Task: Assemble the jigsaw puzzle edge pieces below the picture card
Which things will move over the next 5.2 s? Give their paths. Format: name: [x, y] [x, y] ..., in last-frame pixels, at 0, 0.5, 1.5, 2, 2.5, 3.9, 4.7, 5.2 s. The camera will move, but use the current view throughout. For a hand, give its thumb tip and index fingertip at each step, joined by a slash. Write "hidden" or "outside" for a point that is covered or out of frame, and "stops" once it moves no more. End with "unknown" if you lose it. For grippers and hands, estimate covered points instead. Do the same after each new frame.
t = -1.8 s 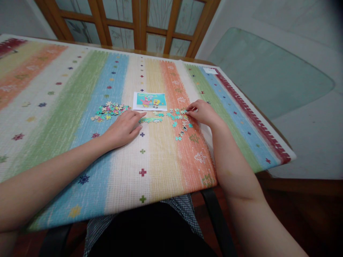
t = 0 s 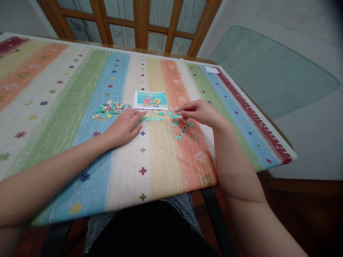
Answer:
teal puzzle piece: [177, 113] [170, 117] [164, 116] [166, 115] [165, 119] stops
right hand: [177, 114]/[176, 115] [172, 117]/[170, 115] [162, 117]/[164, 117] [166, 115]/[164, 118] [166, 120]/[164, 118] [165, 123]/[167, 120] [164, 119]/[164, 118] [163, 121]/[162, 120]

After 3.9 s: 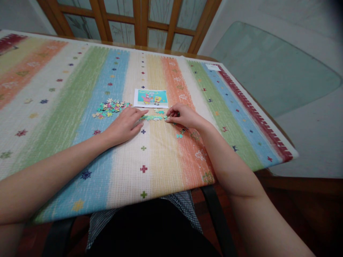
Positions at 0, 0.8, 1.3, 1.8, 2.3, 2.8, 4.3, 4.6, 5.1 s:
right hand: [166, 121]/[168, 118] [165, 117]/[165, 116] [164, 119]/[163, 118] [164, 119]/[163, 119] [164, 120]/[163, 121] [166, 118]/[163, 118] [188, 108]/[187, 108] [187, 109]/[186, 109] [183, 117]/[184, 117]

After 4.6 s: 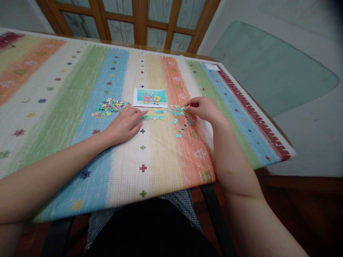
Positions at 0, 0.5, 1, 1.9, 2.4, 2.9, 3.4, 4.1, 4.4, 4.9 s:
turquoise puzzle piece: [178, 135] [178, 135] [178, 135] [183, 121] stops
teal and dark patterned puzzle piece: [182, 131] [182, 131] [182, 131] [186, 121] [186, 121] hidden hidden hidden hidden hidden
right hand: [186, 109]/[185, 108] [182, 116]/[184, 116] [182, 138]/[177, 130] [187, 109]/[184, 107] [186, 111]/[184, 110] [184, 115]/[184, 115] [184, 117]/[186, 115] [184, 114]/[186, 114] [179, 110]/[177, 111] [182, 108]/[179, 111]

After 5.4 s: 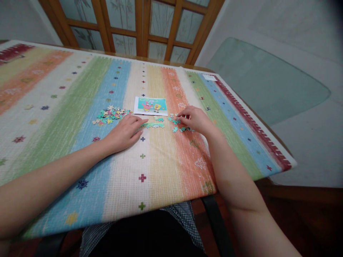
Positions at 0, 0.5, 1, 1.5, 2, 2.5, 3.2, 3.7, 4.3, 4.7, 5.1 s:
light teal puzzle piece: [171, 119] [169, 119] [170, 120] [179, 112] [185, 109] [191, 110] [189, 114] [188, 115] [194, 113] [191, 114] hidden
right hand: [179, 118]/[176, 120] [170, 121]/[169, 120] [170, 123]/[171, 121] [176, 115]/[181, 114] [183, 110]/[187, 109] [188, 109]/[191, 108] [186, 112]/[191, 113] [186, 113]/[189, 114] [190, 110]/[194, 112] [187, 111]/[191, 113] [188, 117]/[189, 116]

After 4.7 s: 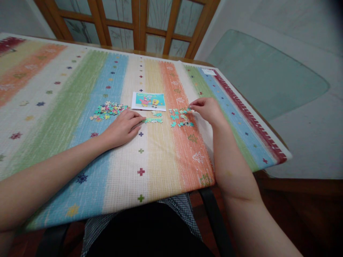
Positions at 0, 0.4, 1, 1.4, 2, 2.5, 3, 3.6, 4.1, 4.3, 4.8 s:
teal puzzle edge piece: [185, 112] [185, 112] [187, 112] [188, 113] [167, 119] [164, 120] [165, 119] [163, 120] stops
left hand: [141, 126]/[147, 121] [141, 126]/[147, 121] [141, 126]/[146, 121] [142, 126]/[147, 122] [141, 126]/[146, 122] [141, 126]/[147, 122] [142, 126]/[147, 122] [141, 127]/[147, 117] [140, 126]/[143, 107] [139, 126]/[142, 105] [139, 126]/[141, 102]
right hand: [186, 106]/[189, 108] [186, 112]/[187, 111] [190, 113]/[190, 114] [187, 114]/[189, 114] [167, 119]/[169, 118] [163, 119]/[164, 120] [165, 118]/[165, 118] [164, 121]/[163, 120] stops

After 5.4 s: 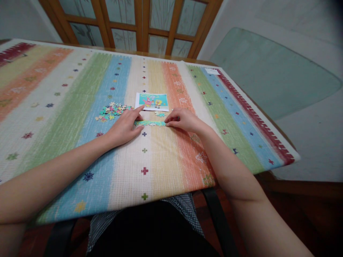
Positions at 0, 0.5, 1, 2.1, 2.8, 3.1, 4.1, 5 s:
left hand: [142, 126]/[145, 107] [142, 126]/[147, 109] [143, 126]/[148, 113] stops
right hand: [168, 125]/[165, 124] [172, 117]/[170, 116] [188, 107]/[186, 108] [192, 112]/[191, 111] [184, 113]/[180, 113] [187, 112]/[184, 113] [185, 115]/[182, 116] [184, 114]/[181, 115]

